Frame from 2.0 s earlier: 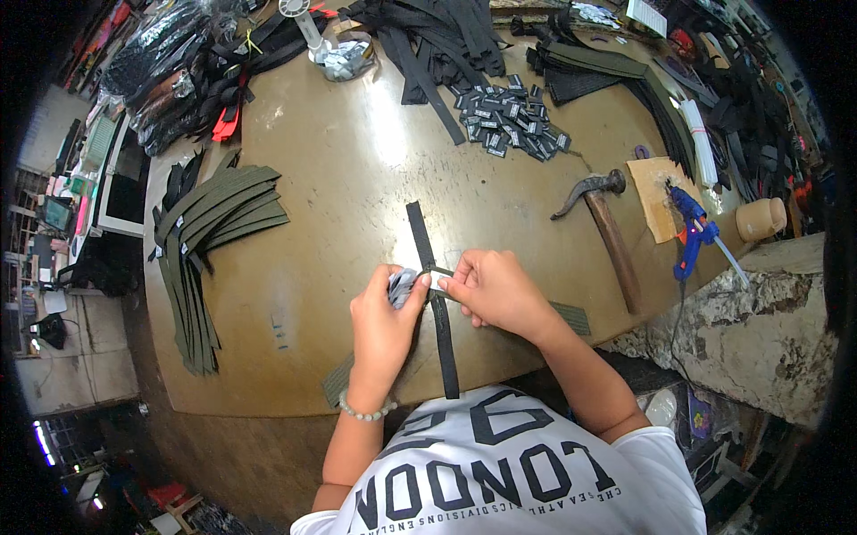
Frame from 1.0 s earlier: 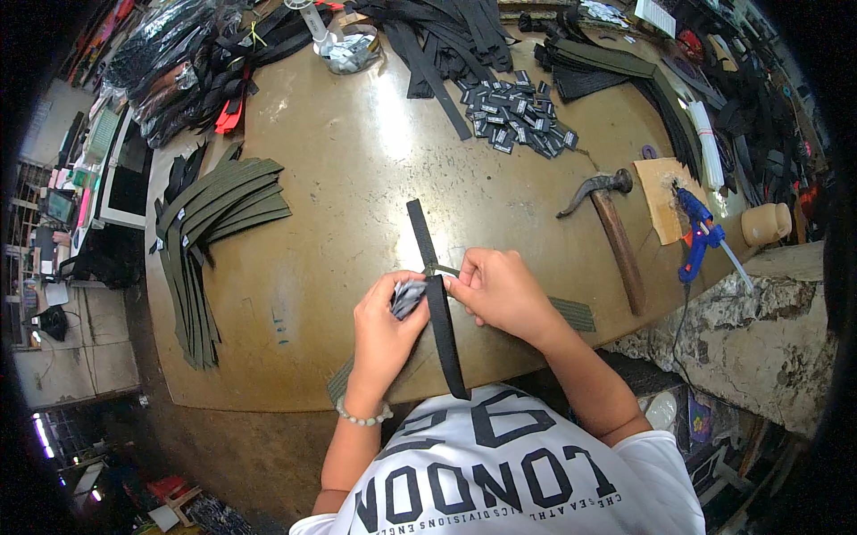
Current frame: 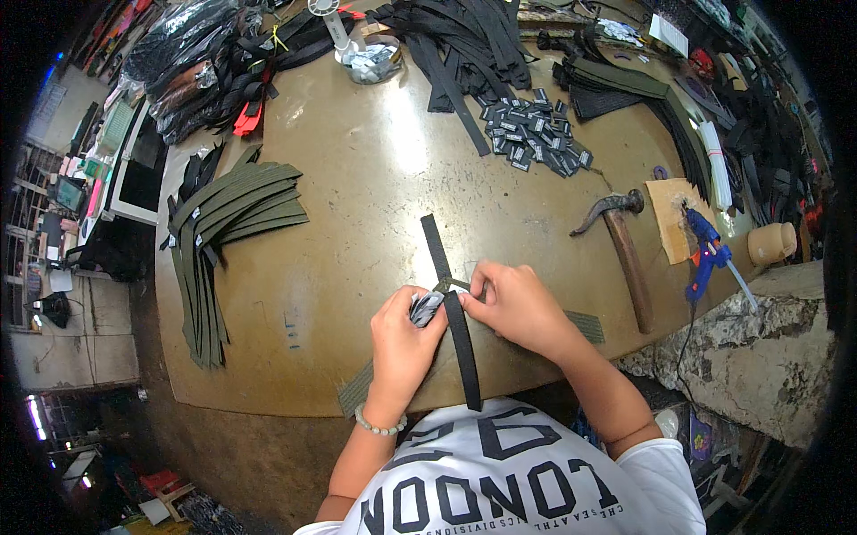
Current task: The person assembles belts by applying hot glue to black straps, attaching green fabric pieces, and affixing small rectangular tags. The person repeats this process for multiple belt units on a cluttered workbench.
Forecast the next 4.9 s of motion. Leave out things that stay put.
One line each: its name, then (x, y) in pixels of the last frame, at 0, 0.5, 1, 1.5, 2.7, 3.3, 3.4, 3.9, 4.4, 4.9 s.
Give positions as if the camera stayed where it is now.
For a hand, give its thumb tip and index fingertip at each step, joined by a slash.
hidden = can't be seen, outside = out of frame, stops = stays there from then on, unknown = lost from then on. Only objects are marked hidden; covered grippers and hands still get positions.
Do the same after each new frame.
hammer with wooden handle: (624, 246) (624, 246) (553, 278) (472, 309) (595, 251) (603, 246) (603, 249) (598, 249) (599, 257) (599, 257)
bunch of white labels: (426, 309) (438, 312) (458, 320) (411, 335) (389, 314) (224, 206) (146, 232) (485, 147) (398, 320) (400, 343)
green V-shaped piece with black strap attached: (451, 294) (458, 293) (461, 296) (449, 293) (434, 300) (284, 171) (186, 181) (182, 223) stops
long black strap: hidden hidden hidden hidden hidden hidden hidden hidden (453, 148) (446, 188)
curled black strap: hidden hidden hidden hidden hidden hidden hidden hidden (441, 199) (469, 222)
left hand: (444, 305)/(425, 300) (452, 311)/(437, 294) (459, 331)/(452, 281) (414, 339)/(406, 308) (417, 310)/(401, 291) (234, 219)/(234, 206) (167, 225)/(167, 222) (470, 161)/(463, 146) (421, 308)/(410, 305) (424, 342)/(417, 336)
right hand: (465, 300)/(482, 297) (451, 249)/(443, 245) (592, 205)/(605, 178) (501, 328)/(519, 305) (597, 272)/(619, 264) (603, 263)/(625, 260) (603, 263)/(625, 262) (594, 265)/(617, 265) (477, 299)/(452, 293) (421, 323)/(417, 321)

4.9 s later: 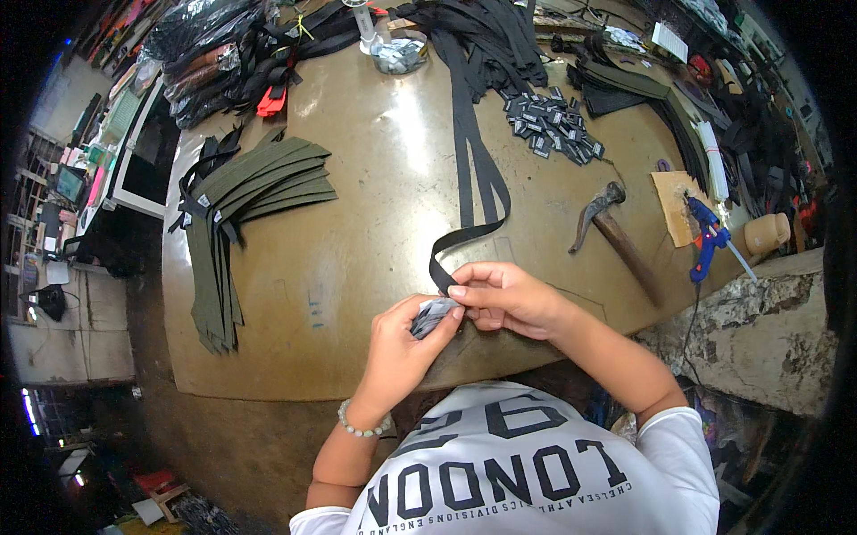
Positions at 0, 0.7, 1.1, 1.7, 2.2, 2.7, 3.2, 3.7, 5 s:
blue hot glue gun: (708, 229) (708, 229) (708, 229) (708, 229) (708, 229) (571, 253) (527, 232) (700, 187) (703, 221)
bunch of white labels: (431, 317) (453, 336) (459, 360) (480, 369) (490, 376) stops
long black strap: (479, 167) (489, 217) (463, 227) (463, 242) (472, 236) stops
curled black strap: (498, 201) (509, 180) (395, 95) stops
green V-shaped fabric piece: (666, 91) (666, 91) (666, 91) (666, 91) (666, 91) (666, 91) (666, 91) (666, 91) (674, 21)
left hand: (456, 314)/(447, 311) (476, 335)/(468, 329) (479, 357)/(469, 354) (491, 370)/(490, 337) (504, 379)/(498, 341) stops
right hand: (455, 294)/(449, 294) (456, 250)/(442, 258) (427, 78)/(419, 79) (473, 252)/(469, 207) (698, 252)/(703, 263) (588, 265)/(597, 227) (532, 253)/(542, 213) (686, 213)/(693, 210) (682, 49)/(680, 34)

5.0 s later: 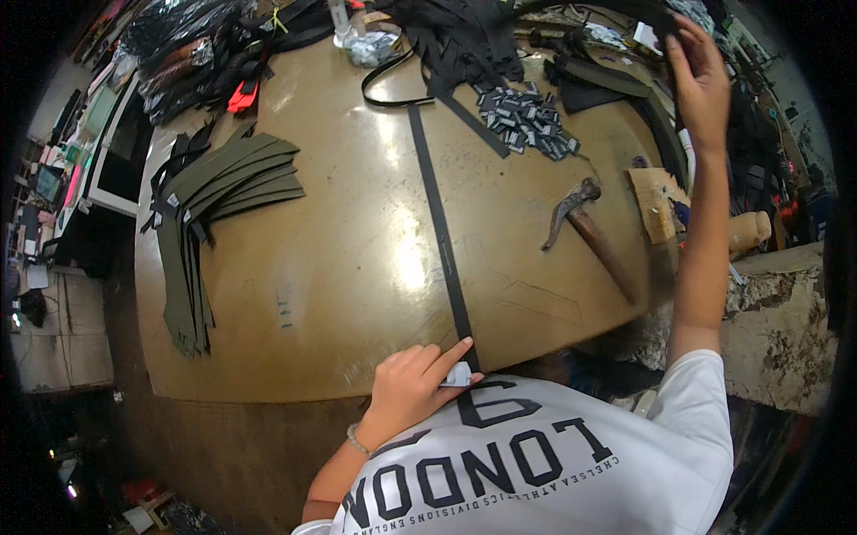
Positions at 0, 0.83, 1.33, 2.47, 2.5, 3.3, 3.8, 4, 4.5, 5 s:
blue hot glue gun: (680, 214) (680, 214) (680, 214) (489, 224) (490, 226) (691, 206) (689, 218) stops
bunch of white labels: (458, 374) (459, 379) (425, 300) (431, 299) (432, 300) (412, 294) (381, 312) (420, 317) (426, 393) (434, 323)
green V-shaped fabric piece: (659, 19) (447, 259) (446, 259) (451, 262) (452, 262) (449, 266) (449, 266) (449, 266) (449, 266) (449, 273)
small black rectangular tag: hidden hidden hidden hidden hidden hidden (504, 116) (525, 102) (463, 276) (459, 269)
left hand: (473, 378)/(467, 340) (474, 380)/(469, 342) (428, 307)/(440, 268) (430, 303)/(430, 263) (429, 303)/(430, 263) (421, 290)/(416, 260) (394, 300)/(391, 271) (421, 311)/(416, 283) (444, 384)/(439, 365) (442, 328)/(439, 309)
right hand: (665, 46)/(664, 31) (460, 268)/(458, 247) (455, 277)/(451, 255) (499, 242)/(516, 199) (498, 245)/(516, 200) (685, 201)/(694, 210) (513, 129)/(512, 120) (527, 107)/(525, 98) (471, 285)/(467, 271) (464, 277)/(462, 265)

